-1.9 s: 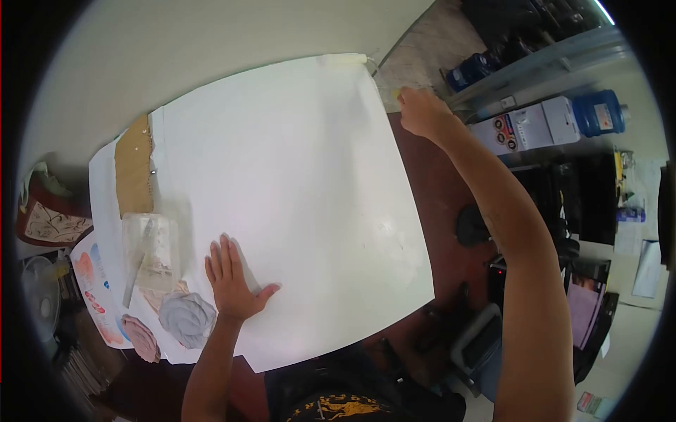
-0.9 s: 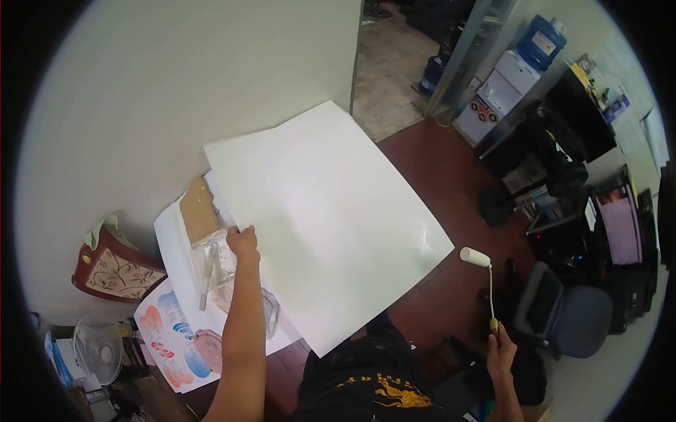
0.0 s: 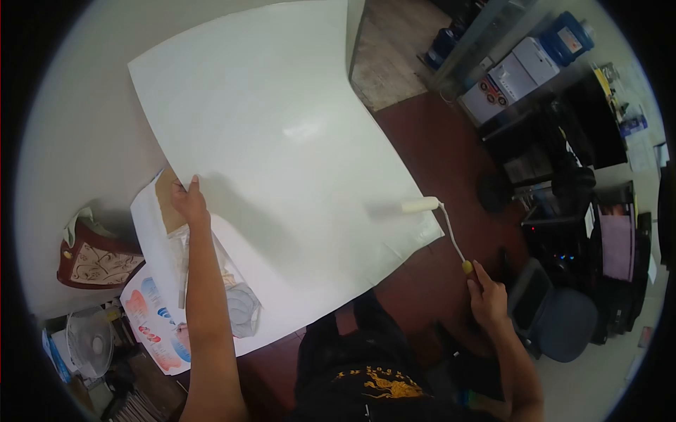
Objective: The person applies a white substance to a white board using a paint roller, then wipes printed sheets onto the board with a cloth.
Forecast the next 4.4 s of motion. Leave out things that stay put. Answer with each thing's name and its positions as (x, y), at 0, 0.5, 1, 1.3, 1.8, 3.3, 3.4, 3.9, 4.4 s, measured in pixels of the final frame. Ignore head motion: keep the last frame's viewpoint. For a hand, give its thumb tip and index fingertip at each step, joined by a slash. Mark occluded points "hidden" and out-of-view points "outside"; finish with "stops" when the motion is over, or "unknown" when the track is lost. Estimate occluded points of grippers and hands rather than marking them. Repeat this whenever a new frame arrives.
small paint roller with red handle: (420, 205) (391, 157) (384, 174) (391, 193) (371, 208) (367, 244) (357, 225) (370, 181) (397, 206)
large white board sheet: (283, 164) (298, 184) stops
left hand: (195, 176)/(189, 176) (316, 271)/(279, 225) (313, 268)/(279, 221) (312, 267)/(278, 221) (310, 265)/(270, 225) unknown
right hand: (471, 283)/(476, 262) (449, 224)/(450, 201) (454, 229)/(450, 204) (450, 259)/(448, 234) (404, 302)/(413, 274) (431, 308)/(428, 281) (417, 301)/(416, 274) (400, 269)/(409, 250) (414, 290)/(428, 270)

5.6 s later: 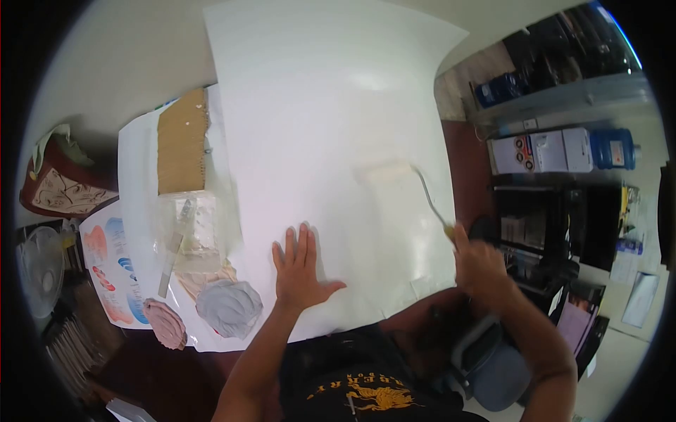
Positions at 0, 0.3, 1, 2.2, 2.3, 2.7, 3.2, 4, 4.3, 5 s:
small paint roller with red handle: (388, 170) (368, 95) (382, 160) (505, 307) (506, 314) (437, 221) (383, 88) (444, 112) (443, 113) (449, 201)
large white board sheet: (338, 174) (338, 174) (338, 174) (348, 198) (359, 206) (345, 216) stops
left hand: (342, 286)/(308, 233) (342, 286)/(308, 234) (342, 288)/(307, 234) (302, 356)/(279, 334) (295, 350)/(276, 332) (309, 335)/(271, 313) (314, 314)/(287, 268) (313, 313)/(285, 268) unknown
right hand: (460, 257)/(458, 225) (436, 168)/(436, 150) (443, 247)/(447, 216) (483, 382)/(495, 368) (485, 386)/(497, 371) (458, 311)/(467, 292) (413, 157)/(412, 153) (463, 172)/(464, 173) (479, 175)/(479, 170) (480, 276)/(486, 258)

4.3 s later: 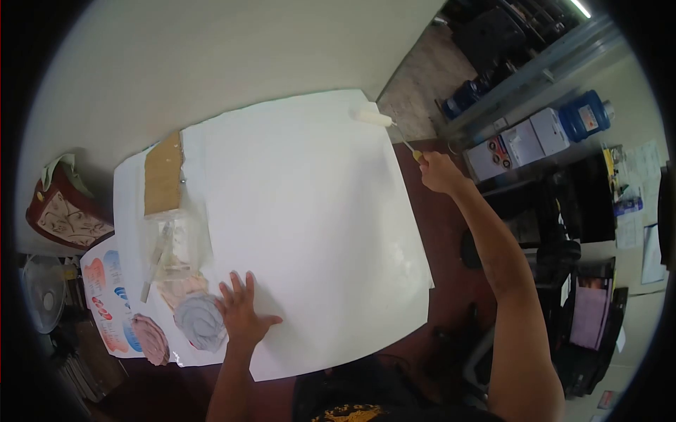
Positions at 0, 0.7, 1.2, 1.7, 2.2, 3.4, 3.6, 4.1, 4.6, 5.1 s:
small paint roller with red handle: (375, 118) (395, 196) (385, 250) (359, 225) (362, 272) (171, 240) (164, 242) stops
right hand: (422, 165)/(423, 161) (447, 265)/(451, 246) (447, 317)/(450, 291) (425, 309)/(425, 277) (411, 353)/(416, 330) (225, 270)/(217, 256) (236, 227)/(232, 201) (378, 280)/(379, 273) (378, 278)/(375, 276) (369, 278)/(365, 276)

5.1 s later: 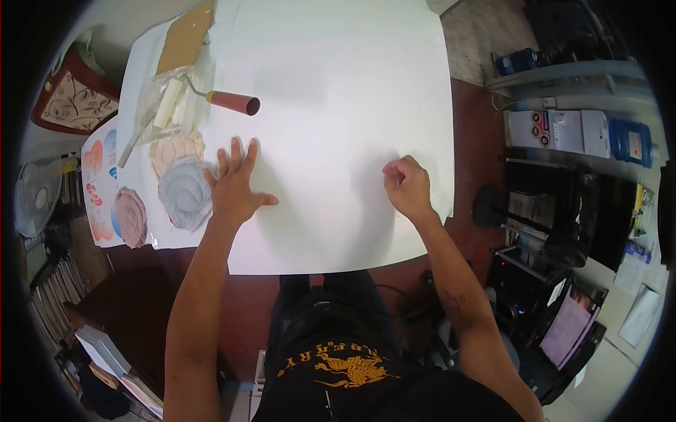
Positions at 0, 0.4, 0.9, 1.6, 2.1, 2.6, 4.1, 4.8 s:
round pink cloth pad: (130, 217) (130, 217) (130, 217) (130, 217) (129, 217) (130, 228) (249, 277) (244, 271)
right hand: (391, 178)/(387, 173) (393, 178)/(391, 175) (397, 179)/(390, 175) (219, 223)/(195, 211) (139, 221)/(139, 215) (184, 242)/(181, 239) (375, 135)/(378, 135) (421, 96)/(422, 95)

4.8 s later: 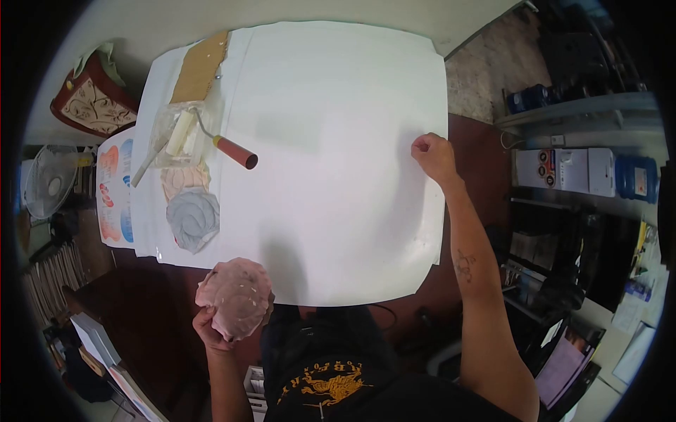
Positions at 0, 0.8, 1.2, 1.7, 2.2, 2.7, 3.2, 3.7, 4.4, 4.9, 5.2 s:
round pink cloth pad: (236, 298) (240, 294) (249, 291) (290, 278) (292, 286) (290, 293) (282, 291) (280, 291) (276, 294) (274, 295) (271, 294)
left hand: (209, 308)/(218, 282) (212, 302)/(222, 277) (220, 298)/(231, 268) (261, 289)/(282, 241) (252, 292)/(280, 247) (249, 292)/(277, 253) (245, 292)/(272, 252) (244, 292)/(271, 252) (241, 296)/(266, 255) stops
right hand: (416, 146)/(417, 145) (442, 148)/(444, 147) (414, 146)/(417, 143) (318, 260)/(315, 254) (356, 271)/(346, 266) (411, 255)/(413, 252) (418, 243)/(421, 241) (422, 246)/(425, 245) (404, 241)/(406, 240) (396, 240)/(397, 239) (411, 217)/(414, 216)

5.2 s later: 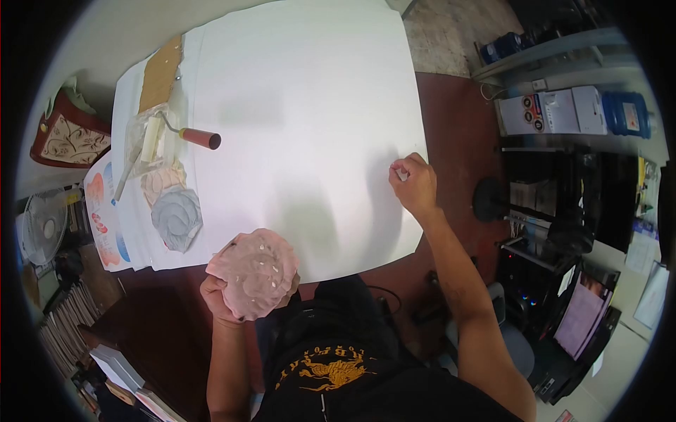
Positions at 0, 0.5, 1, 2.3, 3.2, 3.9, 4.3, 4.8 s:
round pink cloth pad: (254, 273) (252, 274) (250, 272) (248, 274) (254, 273) (247, 274) (245, 274) (271, 261)
left hand: (222, 283)/(241, 238) (222, 283)/(238, 238) (218, 282)/(236, 236) (216, 284)/(233, 240) (221, 282)/(239, 237) (216, 286)/(228, 241) (213, 284)/(228, 241) (237, 267)/(260, 219)
right hand: (392, 171)/(395, 170) (374, 170)/(375, 168) (343, 188)/(344, 186) (338, 197)/(340, 195) (417, 150)/(419, 146) (383, 97)/(384, 94) (395, 123)/(398, 122) (312, 243)/(300, 241)

